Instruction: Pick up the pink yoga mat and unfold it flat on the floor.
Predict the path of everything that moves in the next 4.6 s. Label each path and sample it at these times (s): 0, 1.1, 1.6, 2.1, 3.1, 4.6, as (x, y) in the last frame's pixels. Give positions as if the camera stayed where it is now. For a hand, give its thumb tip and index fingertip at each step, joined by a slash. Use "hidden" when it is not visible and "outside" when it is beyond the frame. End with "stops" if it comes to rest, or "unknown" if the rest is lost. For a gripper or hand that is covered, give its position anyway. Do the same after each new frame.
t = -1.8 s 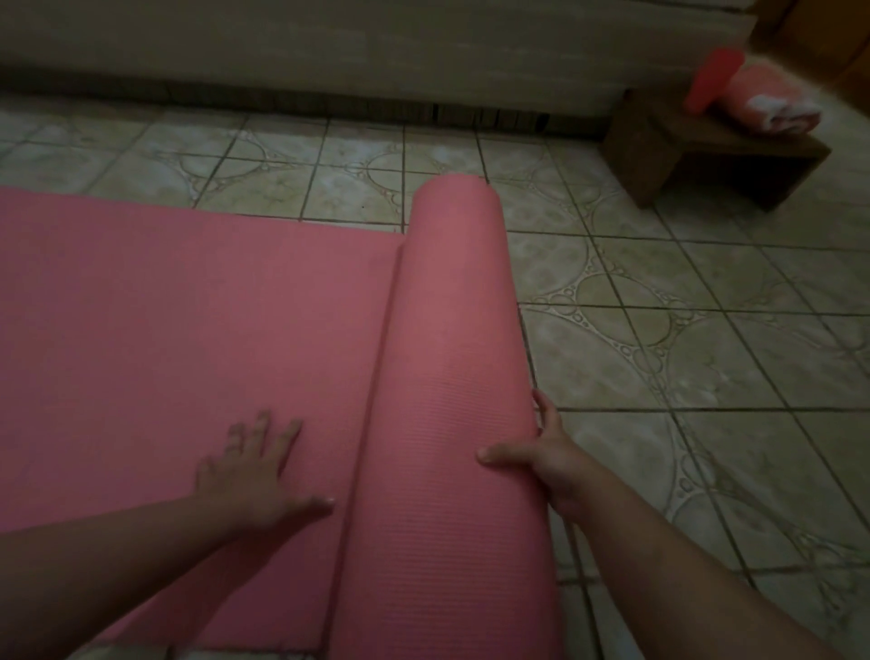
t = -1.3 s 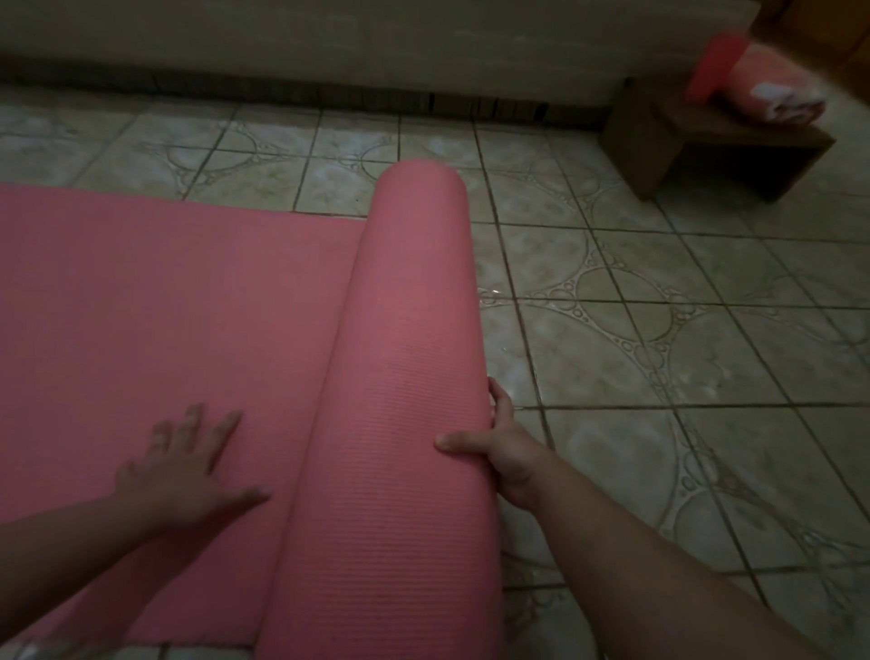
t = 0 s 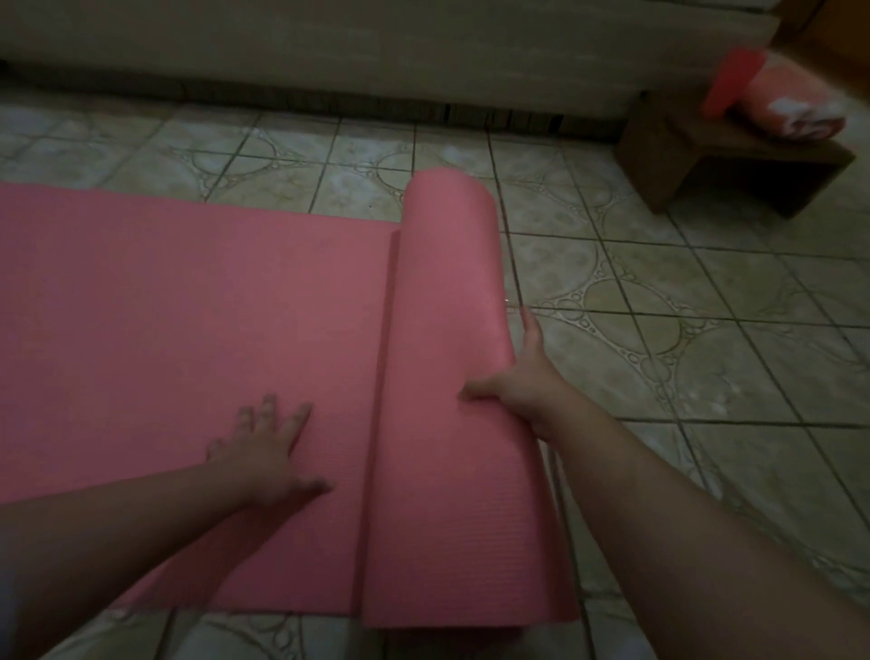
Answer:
pink yoga mat: (279, 388) (392, 391) (395, 399) (394, 404) (377, 397) (427, 381)
left hand: (335, 478)/(305, 398) (429, 491)/(365, 411) (401, 505)/(334, 413) (420, 476)/(336, 417) (401, 505)/(341, 414) (465, 460)/(404, 400)
right hand: (460, 398)/(523, 307) (618, 458)/(632, 408) (604, 486)/(620, 428) (640, 458)/(647, 430) (579, 489)/(621, 434) (503, 437)/(602, 377)

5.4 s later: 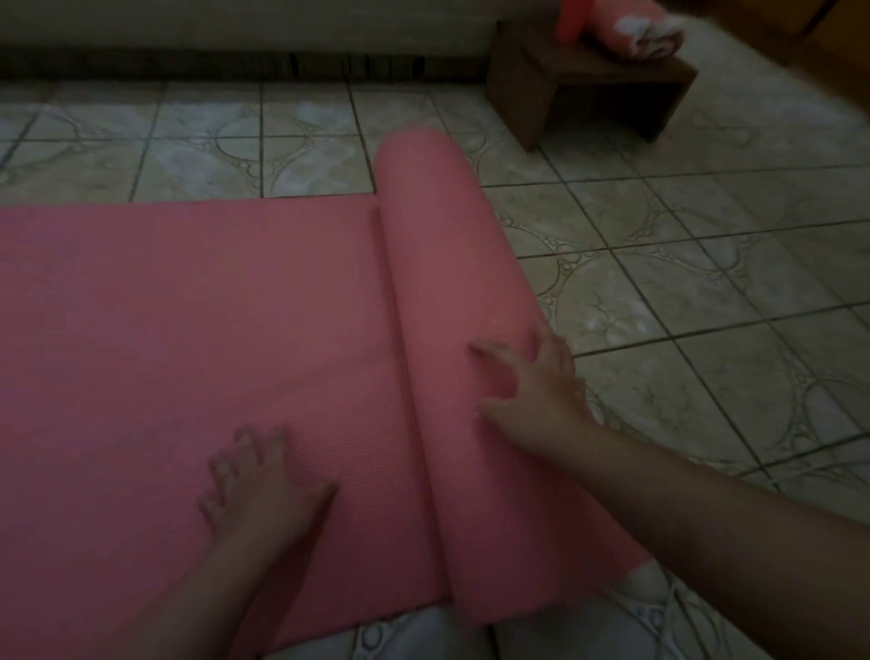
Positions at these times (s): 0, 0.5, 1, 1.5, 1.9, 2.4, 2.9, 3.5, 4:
pink yoga mat: (285, 395) (283, 402) (315, 398) (321, 401) (330, 400) (327, 396) (337, 392) (377, 390) (341, 398)
left hand: (334, 471)/(275, 418) (351, 500)/(302, 435) (349, 506)/(302, 436) (368, 507)/(333, 439) (383, 503)/(342, 434) (376, 512)/(343, 434) (372, 516)/(342, 435) (373, 513)/(343, 435) (290, 444)/(271, 374)
right hand: (477, 400)/(471, 330) (462, 442)/(512, 322) (586, 425)/(603, 307) (569, 418)/(640, 334) (528, 450)/(588, 356) (523, 458)/(540, 401) (582, 395)/(557, 354) (622, 367)/(619, 311) (435, 351)/(447, 296)

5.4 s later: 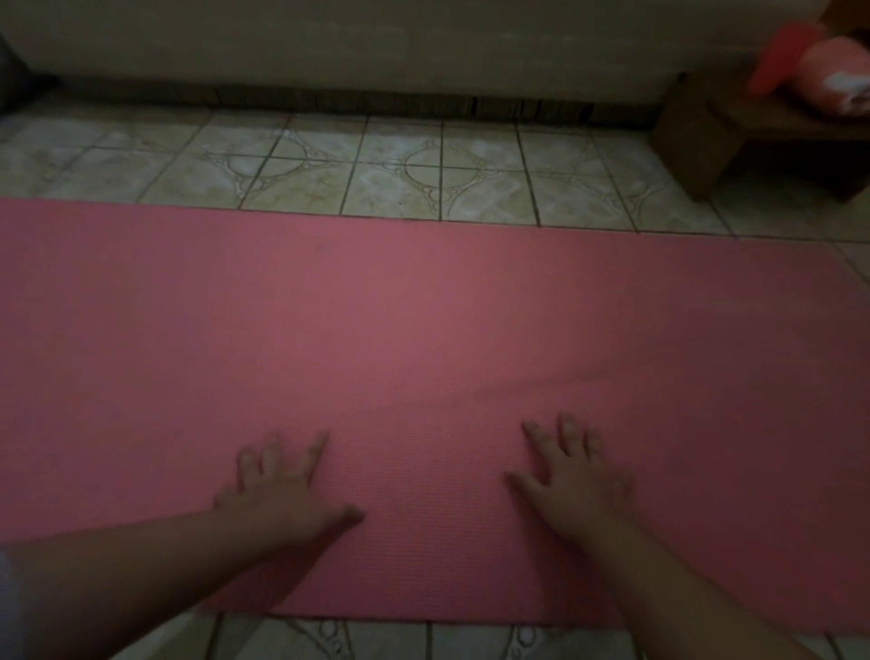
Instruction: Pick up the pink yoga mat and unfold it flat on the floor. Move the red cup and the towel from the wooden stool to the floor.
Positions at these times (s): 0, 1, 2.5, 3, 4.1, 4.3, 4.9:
pink yoga mat: (421, 401) (420, 396) (432, 405) (425, 405) (426, 404) (524, 331) (524, 331)
left hand: (369, 506)/(323, 424) (338, 471)/(300, 393) (363, 495)/(320, 413) (367, 490)/(329, 411) (360, 445)/(327, 382) (386, 435)/(353, 377) outside
right hand: (506, 468)/(529, 415) (475, 452)/(508, 397) (523, 479)/(566, 422) (533, 479)/(572, 422) (487, 467)/(522, 396) (502, 448)/(535, 398) outside

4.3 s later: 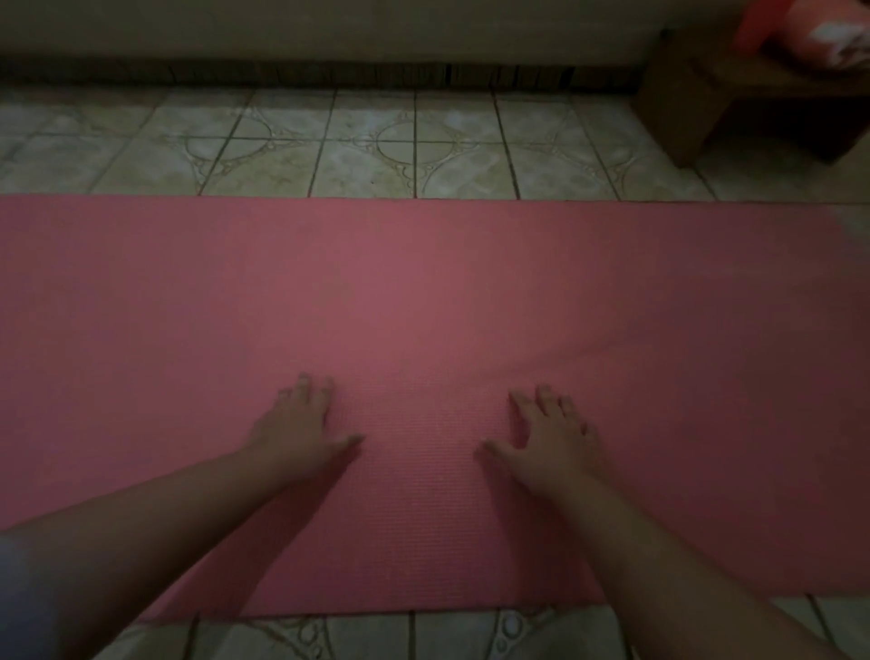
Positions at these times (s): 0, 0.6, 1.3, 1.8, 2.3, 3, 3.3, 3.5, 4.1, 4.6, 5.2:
red plastic cup: (761, 23) (761, 23) (761, 23) (761, 23) (761, 23) (761, 23) (761, 23) (761, 23) (761, 23) (761, 23) outside
left hand: (362, 430)/(326, 371) outside unknown
right hand: (482, 436)/(516, 382) outside unknown

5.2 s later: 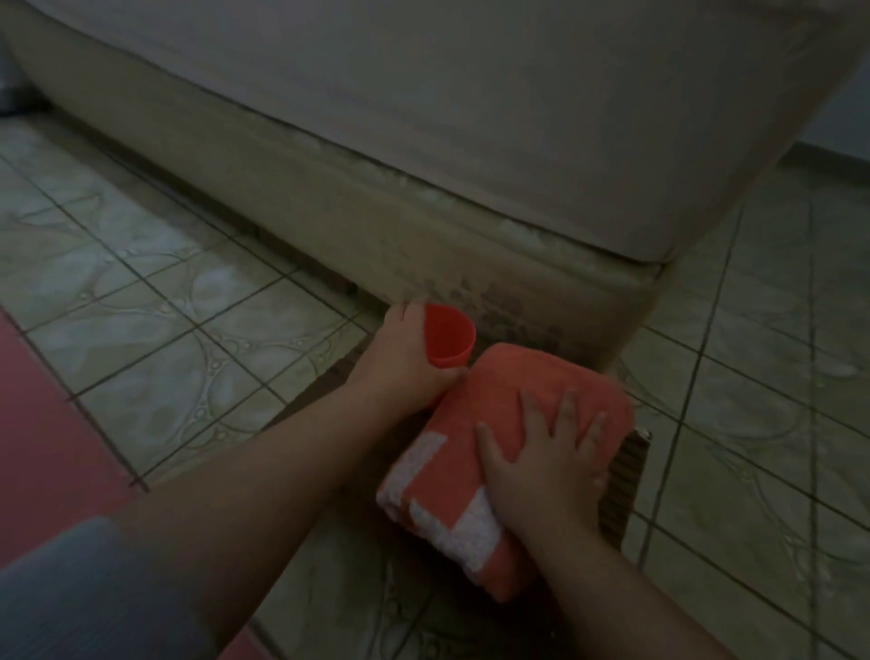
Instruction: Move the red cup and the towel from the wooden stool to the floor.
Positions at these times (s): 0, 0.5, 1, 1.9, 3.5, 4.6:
red plastic cup: (446, 340) (281, 321) (183, 339) (182, 342) (162, 356) (162, 356)
folded orange and white towel: (503, 449) (503, 449) (503, 449) (503, 449) (275, 359) (211, 430)
left hand: (473, 371)/(426, 291) (306, 331)/(258, 268) (206, 343)/(155, 306) (212, 334)/(166, 315) (234, 380)/(163, 360) (164, 436)/(125, 431)
right hand: (481, 417)/(526, 383) (412, 386)/(461, 352) (359, 358)/(413, 327) (358, 358)/(410, 325) (333, 321)/(364, 327) (211, 404)/(254, 410)

